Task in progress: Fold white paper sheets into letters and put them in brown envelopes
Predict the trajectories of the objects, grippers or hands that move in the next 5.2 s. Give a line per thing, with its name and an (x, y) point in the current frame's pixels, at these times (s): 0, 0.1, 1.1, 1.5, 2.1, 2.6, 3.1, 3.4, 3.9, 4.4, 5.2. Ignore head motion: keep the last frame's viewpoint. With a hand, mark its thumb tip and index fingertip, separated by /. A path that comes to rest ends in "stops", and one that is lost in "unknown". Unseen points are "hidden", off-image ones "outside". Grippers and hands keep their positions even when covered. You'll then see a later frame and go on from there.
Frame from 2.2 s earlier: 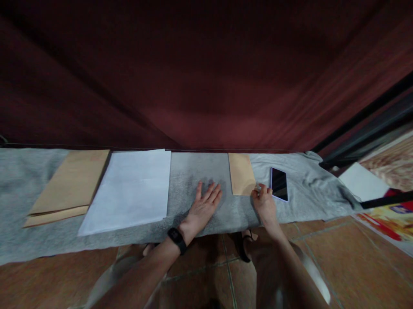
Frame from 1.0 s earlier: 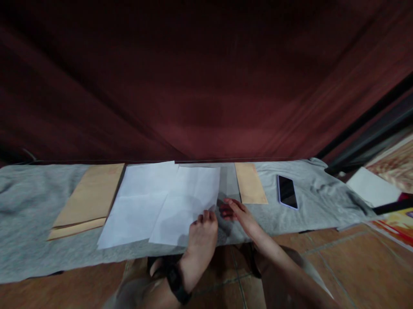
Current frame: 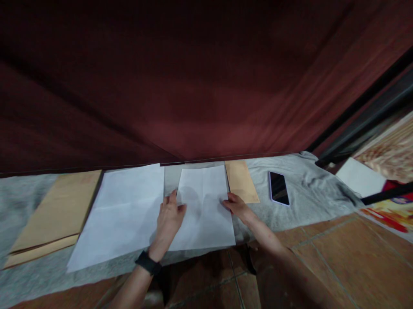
white paper sheet: (202, 206) (202, 206) (200, 208) (201, 208) (200, 208) (200, 208) (201, 208) (202, 208) (204, 210) (205, 200) (201, 193)
left hand: (181, 204)/(175, 191) (180, 206)/(176, 191) (199, 214)/(198, 197) (190, 214)/(181, 200) (196, 214)/(192, 199) (203, 229)/(203, 209) (193, 252)/(206, 227) (180, 246)/(195, 231) (183, 238)/(186, 234) (186, 208)/(184, 212) (186, 197)/(185, 200)
right hand: (222, 203)/(222, 203) (222, 203)/(221, 203) (204, 217)/(203, 201) (213, 216)/(216, 197) (211, 218)/(208, 202) (217, 235)/(212, 215) (228, 249)/(214, 227) (237, 229)/(219, 222) (231, 222)/(237, 233) (227, 201)/(228, 210) (224, 189)/(227, 192)

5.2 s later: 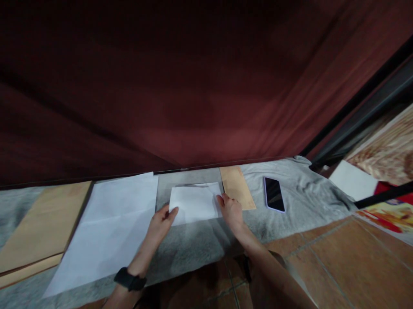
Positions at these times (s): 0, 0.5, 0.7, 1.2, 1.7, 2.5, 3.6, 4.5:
left hand: (180, 208)/(179, 211) (175, 215)/(173, 221) (176, 215)/(169, 225) (176, 212)/(173, 212) (176, 213)/(171, 208) (198, 210)/(190, 198) (191, 212)/(185, 198) (191, 208)/(182, 196)
right hand: (220, 198)/(222, 200) (218, 201)/(221, 204) (221, 202)/(223, 205) (224, 203)/(223, 198) (198, 219)/(198, 204) (205, 214)/(206, 199) (204, 211)/(203, 199) (212, 205)/(217, 192)

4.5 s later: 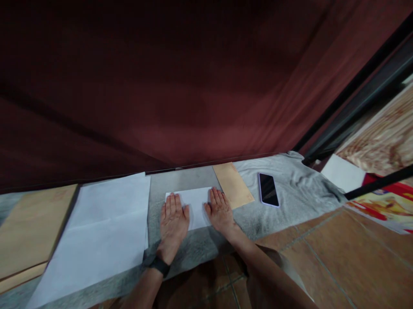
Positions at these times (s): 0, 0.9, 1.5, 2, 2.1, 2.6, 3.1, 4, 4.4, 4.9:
left hand: (185, 208)/(176, 196) (179, 215)/(168, 203) (182, 219)/(179, 202) (184, 219)/(175, 206) (187, 215)/(181, 202) (182, 199)/(182, 189) (181, 194)/(182, 178) (183, 236)/(191, 231) (193, 215)/(194, 199) (188, 213)/(184, 199)
right hand: (207, 204)/(211, 191) (204, 206)/(208, 191) (193, 218)/(193, 202) (203, 205)/(205, 192) (204, 202)/(204, 191) (206, 199)/(203, 188) (207, 188)/(203, 189) (215, 226)/(207, 226) (201, 212)/(195, 200) (200, 209)/(201, 195)

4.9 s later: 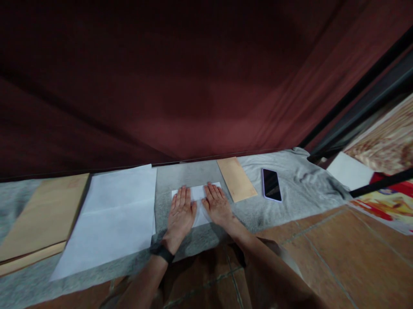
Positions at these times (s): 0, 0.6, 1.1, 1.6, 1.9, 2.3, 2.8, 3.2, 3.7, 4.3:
left hand: (193, 204)/(188, 190) (185, 206)/(177, 191) (193, 210)/(191, 195) (182, 210)/(176, 195) (187, 210)/(181, 195) (178, 203)/(172, 194) unknown
right hand: (204, 201)/(205, 187) (208, 201)/(210, 186) (201, 207)/(200, 194) (209, 205)/(213, 189) (209, 205)/(211, 189) (202, 210)/(203, 194) (204, 207)/(205, 192) (207, 206)/(211, 191) (197, 222)/(188, 210) (208, 223)/(196, 217)

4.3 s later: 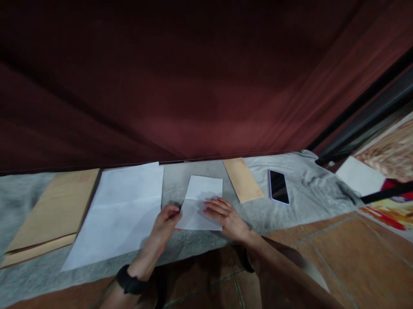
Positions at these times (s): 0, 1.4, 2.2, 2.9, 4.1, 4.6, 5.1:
white paper sheet: (202, 203) (204, 211) (205, 208) (189, 225) (201, 216) stops
left hand: (183, 214)/(179, 211) (181, 235)/(197, 227) (185, 207)/(190, 193) (180, 214)/(186, 196) (202, 211)/(203, 194) (195, 212)/(189, 196) (192, 214)/(184, 197)
right hand: (214, 223)/(202, 215) (224, 230)/(213, 224) (225, 213)/(211, 205) (218, 218)/(208, 199) (203, 207)/(201, 194) (206, 211)/(211, 194) (216, 208)/(221, 191)

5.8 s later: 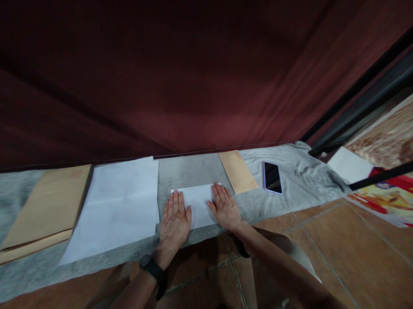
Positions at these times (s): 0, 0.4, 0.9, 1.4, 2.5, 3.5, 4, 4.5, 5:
white paper sheet: (198, 207) (198, 207) (197, 211) (195, 178) (197, 201) stops
left hand: (188, 209)/(181, 193) (188, 205)/(181, 191) (186, 197)/(186, 188) (180, 199)/(184, 199) (195, 204)/(196, 189) (187, 202)/(184, 187) (199, 202)/(198, 188) (193, 204)/(189, 189) (192, 205)/(189, 189)
right hand: (209, 203)/(213, 187) (214, 199)/(216, 184) (215, 192)/(210, 188) (222, 190)/(218, 191) (200, 201)/(199, 188) (193, 201)/(193, 188) (205, 195)/(206, 183) (212, 195)/(215, 182) (214, 198)/(214, 184)

